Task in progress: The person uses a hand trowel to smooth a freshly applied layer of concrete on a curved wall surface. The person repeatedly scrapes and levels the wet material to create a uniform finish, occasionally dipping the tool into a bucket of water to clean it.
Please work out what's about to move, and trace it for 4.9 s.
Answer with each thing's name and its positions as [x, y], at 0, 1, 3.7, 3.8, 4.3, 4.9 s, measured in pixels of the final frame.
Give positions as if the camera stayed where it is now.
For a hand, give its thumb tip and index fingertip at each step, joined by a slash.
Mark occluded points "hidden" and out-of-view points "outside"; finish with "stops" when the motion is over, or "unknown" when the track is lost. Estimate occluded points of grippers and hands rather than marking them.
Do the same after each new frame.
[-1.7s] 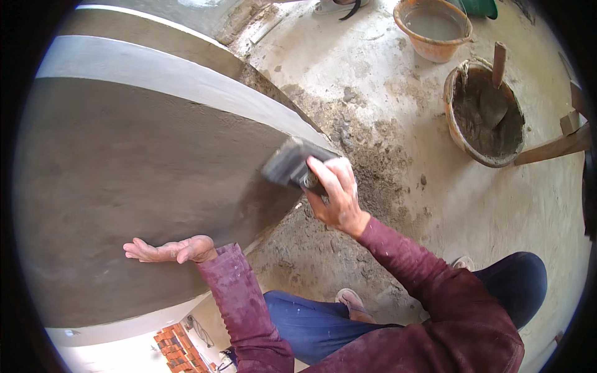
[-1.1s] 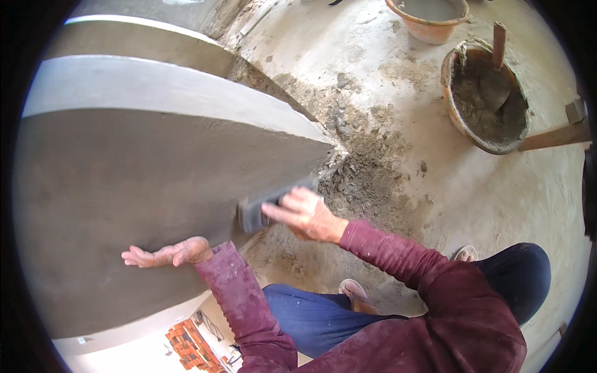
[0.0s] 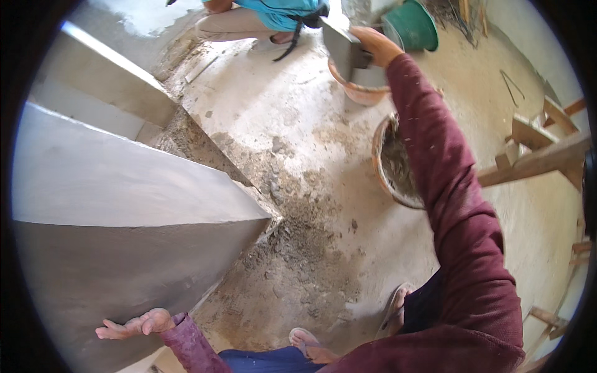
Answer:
black rectangular hand trowel: [343, 47] [345, 157] [251, 242] [209, 249] [227, 245] [123, 220]
left hand: [146, 332]/[100, 325] [127, 331]/[87, 315] unknown
right hand: [343, 42]/[341, 42] [360, 143]/[342, 119] [290, 249]/[252, 238] [253, 255]/[201, 268] [255, 246]/[217, 258] [198, 226]/[100, 236]

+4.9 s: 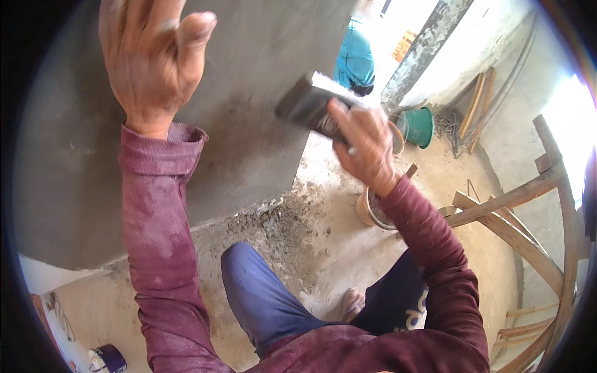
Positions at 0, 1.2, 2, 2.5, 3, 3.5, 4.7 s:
black rectangular hand trowel: [322, 110] [291, 145] [375, 145] [404, 148] [341, 135] [305, 162] [322, 55]
left hand: [202, 33]/outside [188, 161]/[152, 104] unknown
right hand: [344, 139]/[329, 105] [305, 156]/[288, 147] [377, 144]/[374, 140] [406, 143]/[401, 140] [365, 149]/[351, 128] [321, 171]/[302, 161] [343, 75]/[333, 44]

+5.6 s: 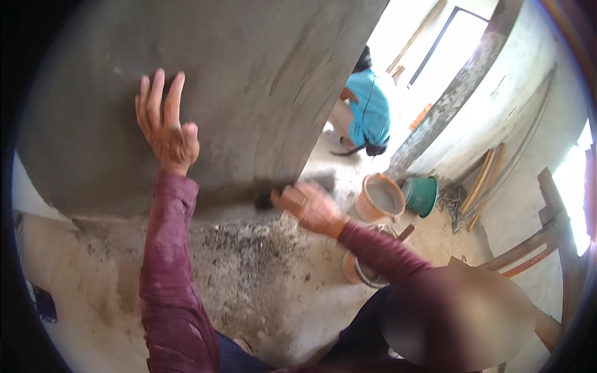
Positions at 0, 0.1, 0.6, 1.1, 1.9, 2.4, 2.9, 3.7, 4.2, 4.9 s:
black rectangular hand trowel: [289, 194] [289, 206] [284, 174] [294, 120] [278, 224] [285, 195] [299, 171] [280, 223] [326, 91] [368, 54]
left hand: [192, 126]/[181, 73] [193, 125]/[180, 71] [193, 128]/[183, 71] [179, 124]/[169, 67] [175, 114]/[164, 63] [174, 107]/[165, 62] [169, 96]/[163, 56] [174, 101]/[175, 58] [170, 113]/[175, 58] [146, 110]/[160, 57]
right hand: [294, 210]/[277, 195] [294, 221]/[274, 207] [297, 186]/[275, 171] [311, 132]/[293, 104] [286, 231]/[267, 219] [299, 207]/[280, 195] [308, 192]/[287, 176] [285, 234]/[267, 223] [332, 114]/[325, 81] [363, 50]/[361, 13]

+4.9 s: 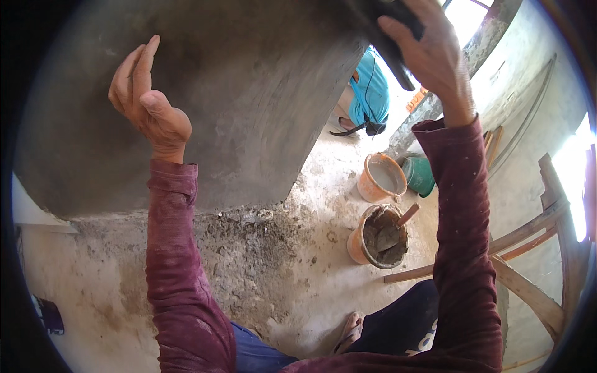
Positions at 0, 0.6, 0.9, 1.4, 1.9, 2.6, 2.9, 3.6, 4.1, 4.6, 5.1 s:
black rectangular hand trowel: [387, 33] [376, 43] [325, 126] [291, 200] [363, 78] [347, 145] [331, 63] [305, 153] [306, 137] [347, 135] [289, 212]
left hand: [148, 92]/[161, 37] [166, 96]/[158, 46] [174, 93]/[165, 48] [169, 91]/[166, 42] [200, 97]/[184, 46] [201, 98]/[186, 45] [186, 102]/[181, 45] [192, 96]/[186, 44] [190, 97]/[182, 43] [196, 92]/[183, 42] [191, 94]/[178, 43]
right hand: [382, 28]/outside [378, 71]/[381, 35] [343, 131]/[322, 112] [303, 200]/[286, 188] [373, 54]/[369, 31] [348, 164]/[361, 139] [349, 81]/[351, 43] [307, 177]/[293, 156] [300, 166]/[288, 141] [350, 132]/[352, 107] [294, 207]/[294, 192]

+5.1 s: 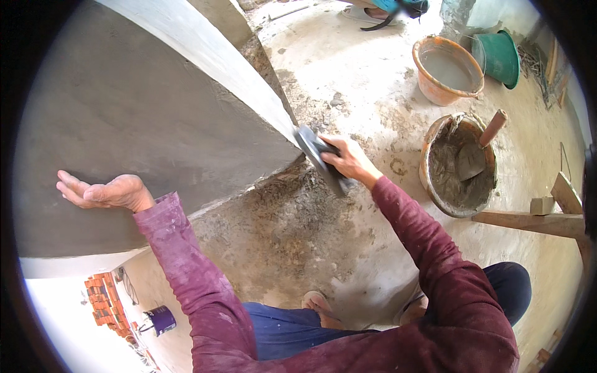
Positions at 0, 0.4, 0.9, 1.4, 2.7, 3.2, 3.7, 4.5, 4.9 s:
black rectangular hand trowel: [322, 160] [189, 79] [306, 180] [318, 174] [471, 188] [466, 187] [506, 183] [291, 105] [295, 130]
left hand: [89, 193]/[66, 163] [88, 180]/[68, 150] [95, 196]/[70, 150] [94, 191]/[67, 146] unknown
right hand: [324, 153]/[322, 131] [264, 81]/[183, 72] [315, 191]/[292, 186] [329, 184]/[301, 178] [457, 176]/[462, 178] [462, 177]/[457, 175] [510, 186]/[499, 163] [317, 136]/[279, 110] [319, 152]/[284, 132]

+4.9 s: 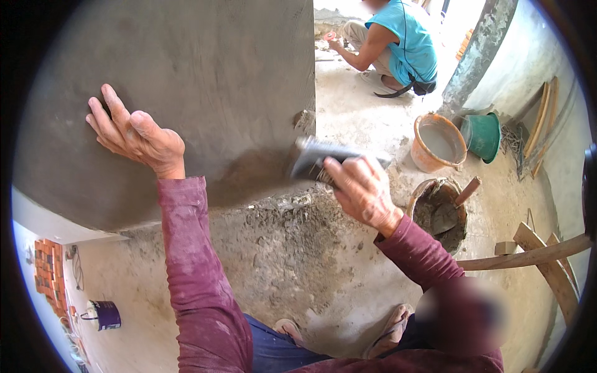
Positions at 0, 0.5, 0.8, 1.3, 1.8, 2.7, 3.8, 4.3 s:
black rectangular hand trowel: [331, 160] [341, 133] [336, 157] [341, 155] [336, 142] [340, 131] [324, 160] [332, 149]
right hand: [341, 184]/[327, 158] [351, 164]/[338, 132] [344, 175]/[326, 155] [349, 177]/[332, 155] [344, 167]/[326, 144] [347, 157]/[329, 131] [335, 175]/[309, 160] [338, 168]/[314, 148]

